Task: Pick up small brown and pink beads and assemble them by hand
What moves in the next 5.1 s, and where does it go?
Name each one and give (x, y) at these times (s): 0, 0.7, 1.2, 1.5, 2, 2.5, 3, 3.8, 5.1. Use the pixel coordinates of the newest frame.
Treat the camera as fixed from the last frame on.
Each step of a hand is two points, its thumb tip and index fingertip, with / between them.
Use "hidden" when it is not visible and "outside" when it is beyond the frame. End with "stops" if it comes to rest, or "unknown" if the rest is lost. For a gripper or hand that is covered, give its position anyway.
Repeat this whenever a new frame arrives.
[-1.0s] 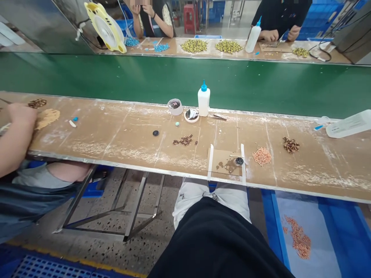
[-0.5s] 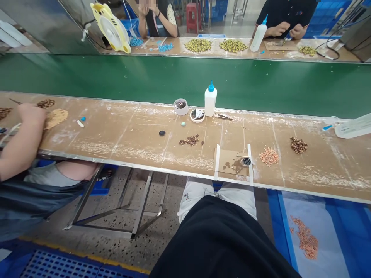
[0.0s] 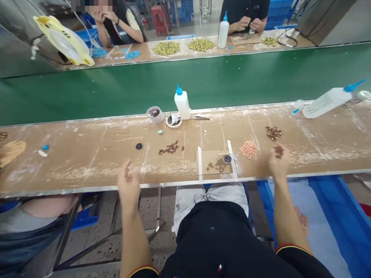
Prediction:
small brown bead: hidden hidden hidden (178, 157) (178, 159) (195, 156) (193, 160) (194, 159) (201, 162)
left hand: (140, 168)/(132, 163) (181, 143)/(173, 137) (176, 158)/(175, 150) (176, 159)/(176, 160) (181, 161)/(177, 164) (196, 159)/(195, 155) (195, 160)/(193, 158) (194, 159)/(194, 153) (202, 163)/(201, 159)
right hand: (263, 151)/(266, 146) (241, 148)/(247, 136) (260, 158)/(257, 155) (259, 154)/(256, 156) (260, 155)/(261, 158) (259, 158)/(262, 162) (261, 160)/(262, 161) (261, 161)/(262, 165) (253, 162)/(260, 164)

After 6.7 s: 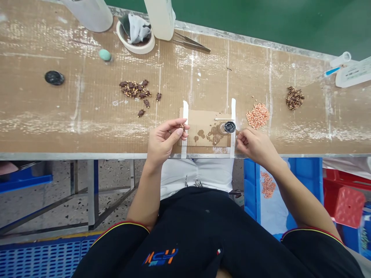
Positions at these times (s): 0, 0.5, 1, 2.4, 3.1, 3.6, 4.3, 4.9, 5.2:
small brown bead: (183, 127) (182, 127) (182, 128) (183, 128) (183, 128) (183, 129) (201, 159) (209, 158) (209, 156)
tiny pink bead: (238, 137) (238, 137) (240, 136) (233, 125) (234, 125) (236, 123) (205, 160) (210, 160) (210, 157)
left hand: (185, 130)/(185, 121) (185, 129)/(185, 122) (185, 130)/(185, 122) (185, 131)/(188, 124) (187, 132)/(189, 124) (186, 132)/(188, 124) (205, 164)/(204, 156) (214, 166)/(213, 155) (215, 164)/(214, 152)
right hand: (240, 140)/(240, 143) (240, 140)/(241, 143) (244, 139)/(245, 140) (240, 124)/(239, 129) (241, 124)/(239, 128) (240, 122)/(240, 127) (206, 162)/(210, 170) (212, 160)/(215, 168) (213, 159)/(214, 167)

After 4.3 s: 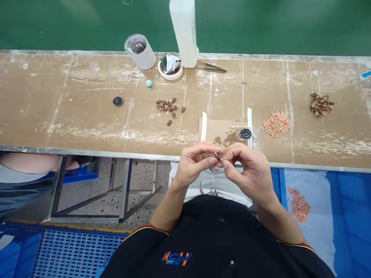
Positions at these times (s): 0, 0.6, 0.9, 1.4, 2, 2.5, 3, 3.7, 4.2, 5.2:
small brown bead: (217, 157) (224, 156) (225, 155) (225, 152) (221, 146) (219, 150) (222, 155) (219, 160) (219, 158) (222, 163)
left hand: (221, 161)/(220, 154) (229, 163)/(228, 154) (230, 162)/(229, 151) (229, 158)/(227, 147) (225, 151)/(222, 142) (224, 154)/(222, 146) (226, 158)/(223, 153) (221, 164)/(216, 160) (224, 160)/(220, 156) (226, 165)/(224, 161)
right hand: (222, 160)/(225, 167) (228, 159)/(230, 167) (228, 158)/(229, 165) (228, 155)/(227, 161) (225, 154)/(219, 155) (223, 151)/(224, 158) (223, 154)/(226, 165) (220, 161)/(218, 170) (222, 158)/(224, 168) (224, 163)/(224, 171)

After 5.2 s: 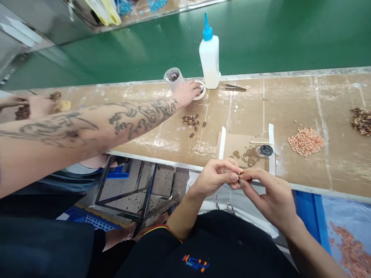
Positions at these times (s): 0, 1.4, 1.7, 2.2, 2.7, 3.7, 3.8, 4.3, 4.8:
small brown bead: (239, 177) (245, 172) (246, 171) (247, 175) (247, 176) (249, 176) stops
left hand: (243, 179)/(241, 175) (250, 173)/(245, 173) (246, 174)/(247, 174) (248, 176)/(245, 180) (247, 177)/(246, 181) (249, 178)/(249, 182) stops
right hand: (241, 177)/(240, 185) (250, 174)/(246, 177) (248, 174)/(247, 175) (250, 175)/(246, 178) (250, 176)/(250, 180) (252, 176)/(251, 182) (251, 175)/(250, 181) (253, 174)/(253, 181) (254, 176)/(254, 184)

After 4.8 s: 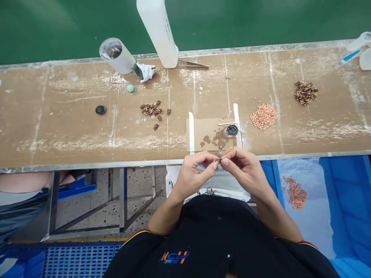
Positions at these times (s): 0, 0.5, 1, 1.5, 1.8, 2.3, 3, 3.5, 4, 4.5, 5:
pile of brown and gold beads: (305, 93) (305, 93) (305, 93) (305, 93) (305, 93) (305, 87) hidden hidden outside stops
small brown bead: (219, 161) (220, 158) (221, 158) (308, 110) (310, 104) hidden hidden hidden hidden hidden hidden
left hand: (219, 163)/(219, 168) (220, 161)/(221, 164) (221, 160)/(222, 164) (157, 129)/(152, 125) (161, 126)/(158, 123) (161, 120)/(159, 123) unknown
right hand: (220, 161)/(223, 167) (222, 156)/(224, 163) (221, 157)/(222, 164) (313, 108)/(309, 113) (318, 104)/(314, 103) (286, 92)/(310, 76) (299, 92)/(301, 89) outside (322, 119)/(330, 110) (291, 119)/(290, 114) (255, 99)/(250, 101)

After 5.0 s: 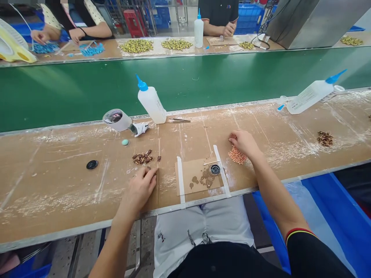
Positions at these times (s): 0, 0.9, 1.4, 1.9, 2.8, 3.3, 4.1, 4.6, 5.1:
small brown bead: (156, 170) (193, 146) (192, 145) (191, 144) (192, 143) (189, 140) (194, 142) stops
tiny pink bead: hidden hidden hidden hidden (214, 140) (211, 140) (200, 146) (222, 154) (225, 165)
left hand: (153, 174)/(157, 170) (193, 146)/(197, 143) (194, 146)/(197, 143) (193, 144)/(195, 142) (193, 144)/(193, 144) (191, 140)/(191, 137) (195, 143)/(195, 141) stops
right hand: (231, 139)/(228, 141) (219, 138)/(215, 139) (217, 139)/(216, 142) (219, 139)/(214, 139) (215, 141)/(215, 143) (210, 142)/(211, 143) (199, 149)/(202, 149) (223, 155)/(225, 156) (226, 160)/(228, 164)

